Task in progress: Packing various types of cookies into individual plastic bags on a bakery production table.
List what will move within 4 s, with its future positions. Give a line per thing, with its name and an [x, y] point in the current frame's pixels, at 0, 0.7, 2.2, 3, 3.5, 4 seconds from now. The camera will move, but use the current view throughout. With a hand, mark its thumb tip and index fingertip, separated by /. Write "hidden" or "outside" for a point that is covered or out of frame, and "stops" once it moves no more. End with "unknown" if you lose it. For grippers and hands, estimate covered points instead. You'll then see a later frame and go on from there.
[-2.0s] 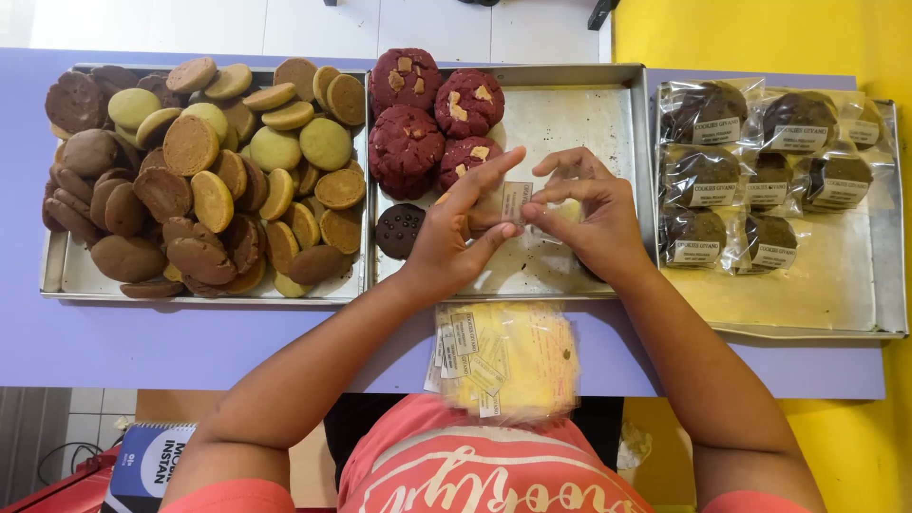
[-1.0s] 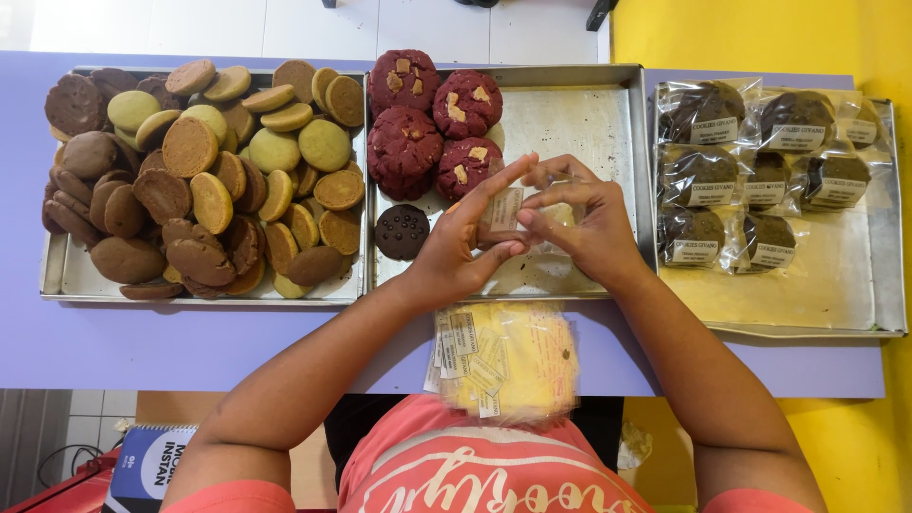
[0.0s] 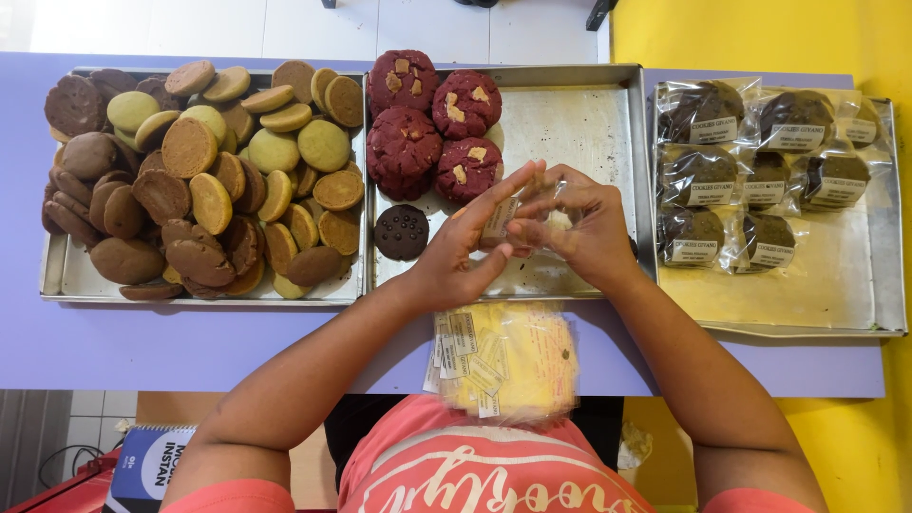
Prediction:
clear labeled plastic bag: [522, 217] [524, 207] [346, 98] [395, 130] [418, 129] [457, 166]
dark chocolate cookie: [400, 232] [400, 232] [396, 234] [412, 227] [418, 227] [652, 127]
left hand: [517, 243]/[534, 163] [483, 204]/[517, 173] [288, 131]/[290, 100] [326, 145]/[342, 121] [352, 147]/[362, 117] [454, 173]/[456, 140]
right hand: [510, 229]/[516, 210] [527, 205]/[523, 191] [407, 274]/[411, 230] [405, 241]/[395, 207] [428, 232]/[412, 217] [671, 142]/[685, 118]

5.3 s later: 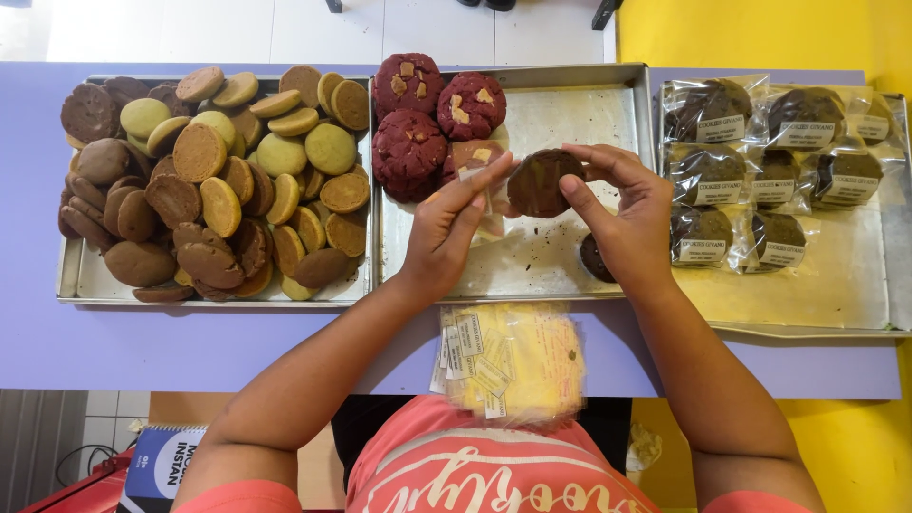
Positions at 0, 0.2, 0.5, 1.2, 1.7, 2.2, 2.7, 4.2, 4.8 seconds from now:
clear labeled plastic bag: [499, 192] [508, 190] [515, 197] [514, 206] [512, 210] [519, 246] [520, 268] [521, 206] [521, 193]
dark chocolate cookie: [544, 184] [540, 186] [528, 191] [514, 200] [504, 201] [500, 233] [503, 254] [521, 216] [520, 205]
left hand: [480, 193]/[507, 154] [478, 192]/[482, 126] [477, 195]/[456, 122] [482, 187]/[515, 165] [498, 195]/[530, 198] [493, 211]/[533, 228] [500, 226]/[539, 252] [481, 189]/[454, 162] [491, 197]/[495, 176]
right hand: [559, 179]/[568, 147] [560, 179]/[570, 153] [554, 191]/[559, 168] [537, 204]/[544, 182] [584, 184]/[563, 176] [531, 256]/[518, 208] [535, 261]/[538, 244] [560, 188]/[563, 207] [550, 193]/[557, 175]

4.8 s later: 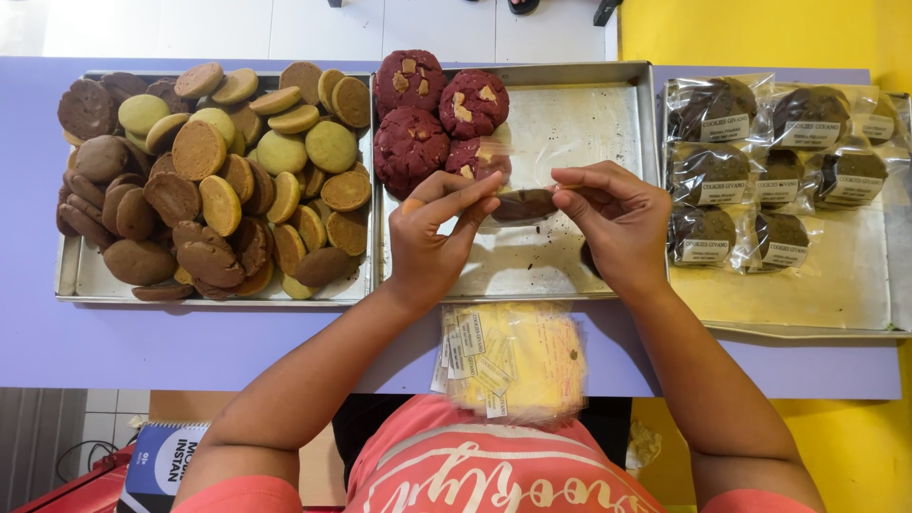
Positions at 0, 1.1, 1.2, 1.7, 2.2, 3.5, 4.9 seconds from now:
clear labeled plastic bag: [524, 192] [537, 204] [536, 206] [533, 222] [539, 230] [546, 195] [567, 200]
dark chocolate cookie: [523, 205] [538, 210] [538, 210] [533, 216] [539, 224] [545, 195] [569, 193]
left hand: [494, 196]/[499, 175] [500, 202]/[503, 182] [497, 201]/[504, 188] [493, 195]/[494, 211] [527, 233]/[528, 199] [510, 215]/[518, 208] [471, 189]/[495, 199]
right hand: [553, 193]/[560, 174] [568, 181]/[561, 165] [565, 183]/[558, 168] [566, 177]/[570, 186] [575, 175]/[579, 203] [566, 183]/[565, 195] [590, 167]/[581, 183]

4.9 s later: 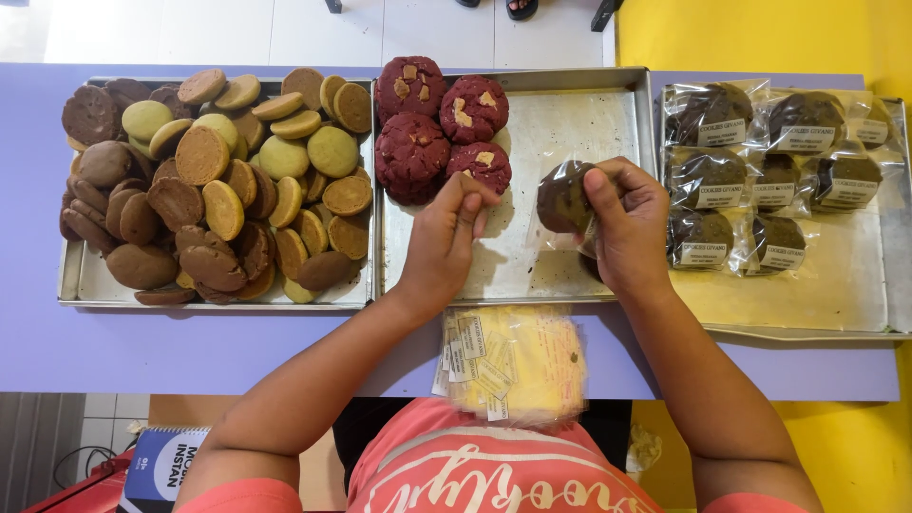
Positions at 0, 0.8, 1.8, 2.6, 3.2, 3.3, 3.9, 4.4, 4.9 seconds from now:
clear labeled plastic bag: [567, 204] [547, 220] [739, 185] [791, 181] stops
dark chocolate cookie: [569, 197] [543, 219] [740, 179] [792, 177] stops
left hand: [472, 192]/[496, 203] [537, 249]/[527, 207] [534, 252]/[521, 184] [531, 251]/[529, 194] [532, 247]/[535, 202] [532, 247]/[535, 205] [531, 248]/[539, 227] [662, 216]/[675, 153] [773, 154]/[770, 84]
right hand: [589, 171]/[580, 186] [552, 205]/[561, 206] [757, 197]/[768, 151] [816, 163]/[871, 150] [860, 140]/outside [844, 119]/[905, 80] [755, 118]/[778, 75] [798, 109]/[801, 67] [799, 115]/[810, 71]

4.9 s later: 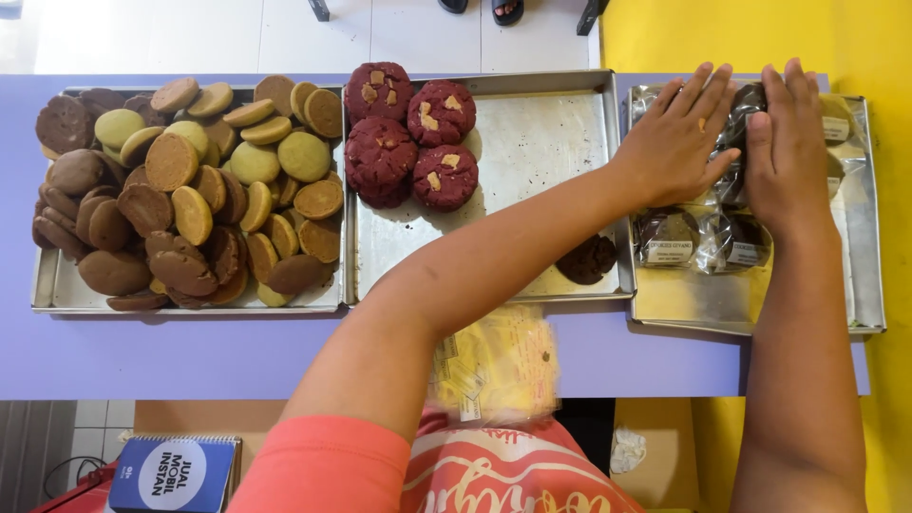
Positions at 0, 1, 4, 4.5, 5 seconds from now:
bagged chocolate cookie: [740, 241] [740, 241] hidden [834, 112] [843, 115]
left hand: [740, 152]/[734, 83] [748, 167]/[749, 85] [829, 95]/[826, 66] [791, 158]/[811, 95] [786, 157]/[817, 90]
right hand: [758, 113]/[769, 69] [763, 235]/[808, 232] unknown

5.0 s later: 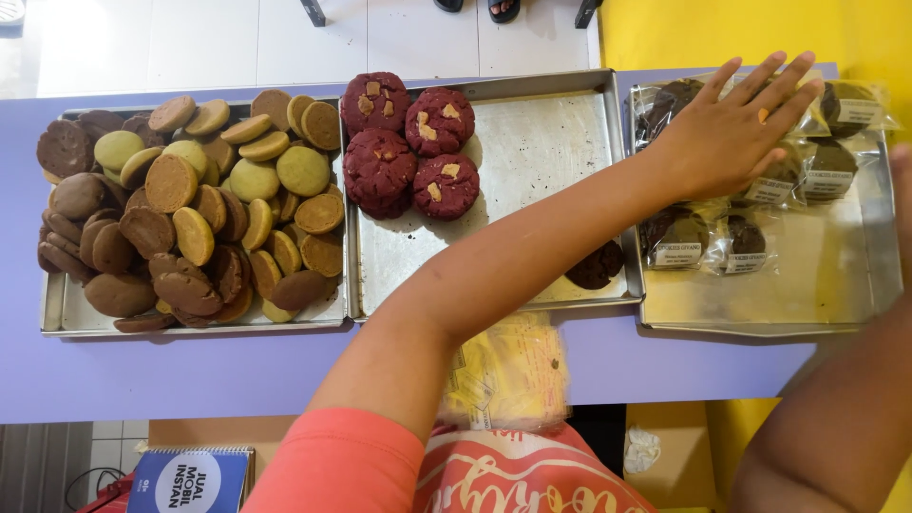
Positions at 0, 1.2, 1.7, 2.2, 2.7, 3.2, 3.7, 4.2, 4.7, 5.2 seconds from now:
bagged chocolate cookie: [742, 245] [802, 263] [813, 195] [847, 168] [838, 170] stops
clear labeled plastic bag: hidden hidden hidden hidden hidden hidden hidden [496, 375] [500, 369] [469, 353]
left hand: [789, 152]/[818, 83] [719, 268]/[745, 209] [697, 256]/[704, 200] [702, 241]/[757, 212] [744, 234]/[778, 199] [587, 272]/[621, 246] [495, 334]/[519, 311] [506, 367]/[514, 340] [477, 369]/[476, 378] [476, 298]/[468, 298]
right hand: [893, 144]/[860, 123] [783, 263]/[814, 254] [816, 203]/[835, 186] [852, 153]/[835, 168] [849, 152]/[869, 162] [700, 246]/[736, 227] [688, 243]/[718, 228] [710, 229]/[752, 213] [545, 207]/[555, 165] [527, 186]/[522, 171]

